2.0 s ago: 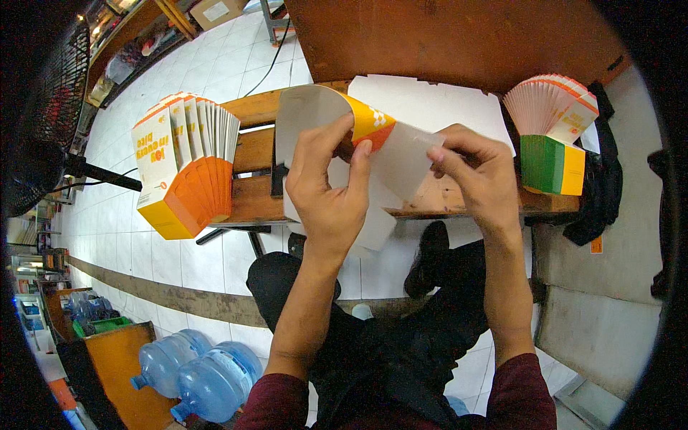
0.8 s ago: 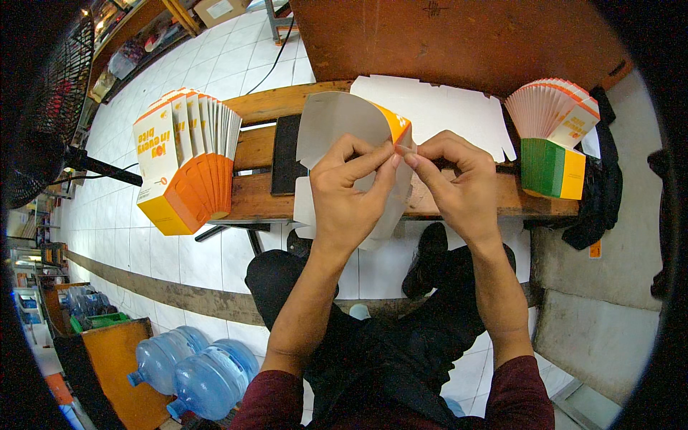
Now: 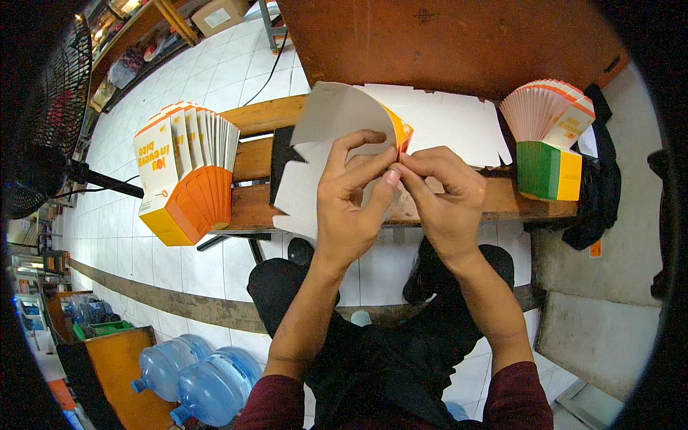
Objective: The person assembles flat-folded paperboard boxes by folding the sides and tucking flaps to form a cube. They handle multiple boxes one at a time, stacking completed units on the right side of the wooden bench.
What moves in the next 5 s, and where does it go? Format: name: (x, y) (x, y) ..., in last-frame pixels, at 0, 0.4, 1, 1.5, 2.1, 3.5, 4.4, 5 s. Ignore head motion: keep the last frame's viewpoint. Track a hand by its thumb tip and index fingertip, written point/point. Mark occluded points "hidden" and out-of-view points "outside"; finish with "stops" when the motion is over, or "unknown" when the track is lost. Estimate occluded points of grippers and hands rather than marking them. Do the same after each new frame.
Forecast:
printed paperboard food box: (344, 134) (351, 157) (278, 115) (289, 141) (325, 151) (318, 171) (370, 109) (404, 239)
left hand: (393, 173)/(395, 147) (442, 213)/(448, 188) (305, 145)/(297, 130) (356, 160)/(343, 150) (388, 166)/(378, 152) (366, 186)/(359, 166) (363, 167)/(358, 143) (391, 246)/(381, 232)
right hand: (395, 173)/(398, 157) (443, 149)/(437, 119) (444, 157)/(444, 108) (409, 164)/(409, 148) (401, 157)/(404, 159) (402, 161)/(410, 164) (446, 125)/(433, 107) (429, 234)/(428, 220)

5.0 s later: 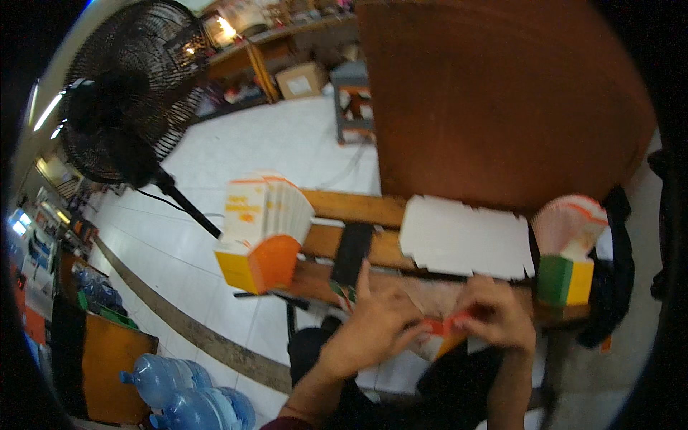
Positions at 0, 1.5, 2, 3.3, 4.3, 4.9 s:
printed paperboard food box: (435, 328) (433, 297) (435, 343) (457, 259) (453, 263) (448, 318)
left hand: (424, 333)/(419, 321) (424, 337)/(421, 324) (426, 339)/(425, 300) (425, 293)/(431, 272) (422, 310)/(436, 294) (433, 329)/(451, 289)
right hand: (454, 326)/(456, 316) (433, 332)/(433, 324) (437, 330)/(434, 316) (443, 302)/(438, 297) (445, 311)/(444, 306) (452, 321)/(455, 297)

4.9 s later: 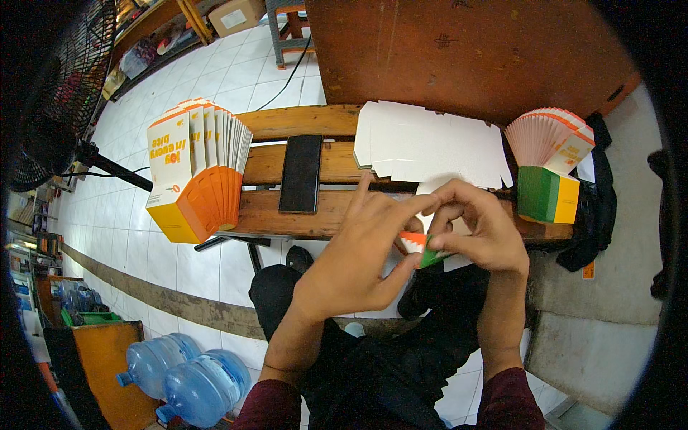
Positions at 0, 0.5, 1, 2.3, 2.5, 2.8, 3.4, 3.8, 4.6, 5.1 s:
printed paperboard food box: (428, 239) (403, 171) (395, 216) (387, 191) (374, 173) (391, 185) (408, 245) (402, 250) (388, 222) (394, 188)
left hand: (410, 253)/(428, 201) (370, 178)/(372, 164) (393, 190)/(385, 178) (412, 212)/(405, 186) (388, 193)/(379, 164) (397, 200)/(391, 178) (360, 177)/(378, 181) (351, 169)/(366, 204) (327, 157)/(349, 165) (346, 174)/(344, 182)
right hand: (433, 242)/(432, 211) (397, 234)/(400, 196) (441, 197)/(445, 184) (419, 209)/(418, 186) (406, 213)/(400, 180) (392, 205)/(400, 160) (431, 178)/(412, 201) (427, 176)/(413, 201) (406, 186)/(404, 204) (438, 166)/(397, 177)

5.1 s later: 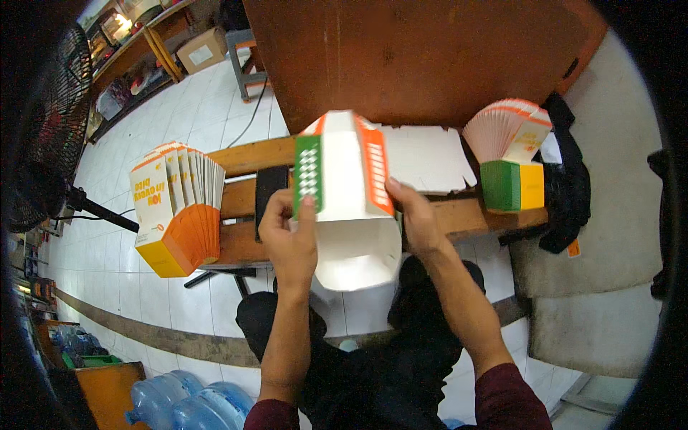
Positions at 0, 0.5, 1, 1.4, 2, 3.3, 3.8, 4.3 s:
printed paperboard food box: (346, 204) (392, 247) (583, 186) (500, 161) (519, 168) stops
printed paperboard food box: (421, 158) (421, 158) (421, 158) (421, 158) (364, 171) (372, 177) (329, 177) (319, 179)
left hand: (306, 198)/(306, 206) (375, 210)/(374, 196) (326, 202)/(321, 174) (331, 205)/(329, 181) (290, 201)/(291, 189) (358, 206)/(358, 186) (347, 210)/(350, 188) (332, 202)/(326, 187)
right hand: (389, 178)/(355, 195) (435, 240)/(404, 217) (565, 203)/(595, 202) (501, 168)/(513, 145) (379, 189)/(363, 153) (380, 202)/(379, 197) (368, 205)/(367, 201) (358, 207)/(348, 173)

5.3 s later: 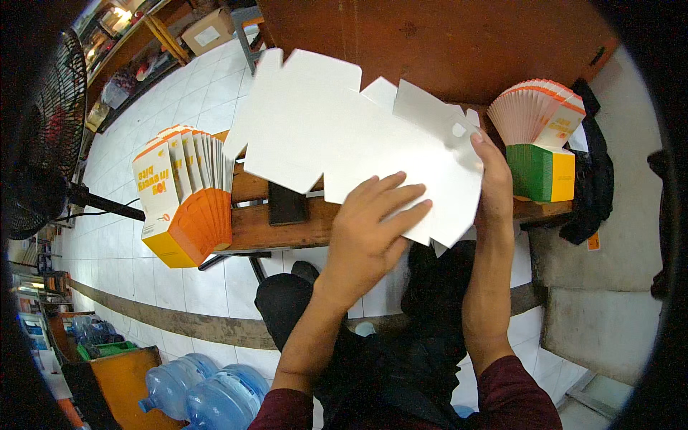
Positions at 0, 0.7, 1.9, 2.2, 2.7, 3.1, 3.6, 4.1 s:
printed paperboard food box: (360, 145) (350, 179) (362, 199) (370, 204) (378, 197) (364, 178) (349, 169) (357, 182)
left hand: (399, 230)/(427, 204) (382, 201)/(384, 186) (348, 188)/(346, 173) (359, 185)/(357, 169) (369, 186)/(366, 168) (371, 182)/(366, 161) (373, 187)/(370, 166) (367, 185)/(363, 172)
right hand: (472, 130)/(453, 120) (413, 172)/(414, 158) (404, 176)/(400, 170) (401, 180)/(398, 177) (388, 178)/(391, 180) (380, 179)/(386, 181) (384, 186)/(389, 182) (391, 186)/(388, 177)

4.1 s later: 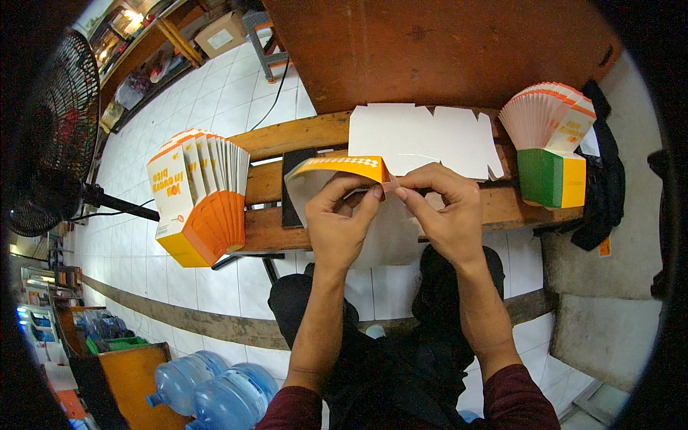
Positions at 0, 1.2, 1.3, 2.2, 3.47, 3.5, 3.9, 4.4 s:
printed paperboard food box: (365, 188) (372, 181) (336, 147) (322, 177) (310, 202) (308, 206) (355, 128) (406, 269)
left hand: (377, 191)/(373, 177) (327, 178)/(328, 155) (317, 177)/(299, 157) (352, 196)/(343, 178) (369, 197)/(352, 182) (367, 197)/(352, 181) (322, 189)/(317, 160) (382, 262)/(385, 244)
right hand: (400, 192)/(397, 183) (454, 173)/(455, 138) (462, 161)/(469, 121) (407, 182)/(406, 170) (384, 200)/(377, 185) (382, 204)/(372, 186) (427, 162)/(419, 150) (424, 257)/(416, 234)

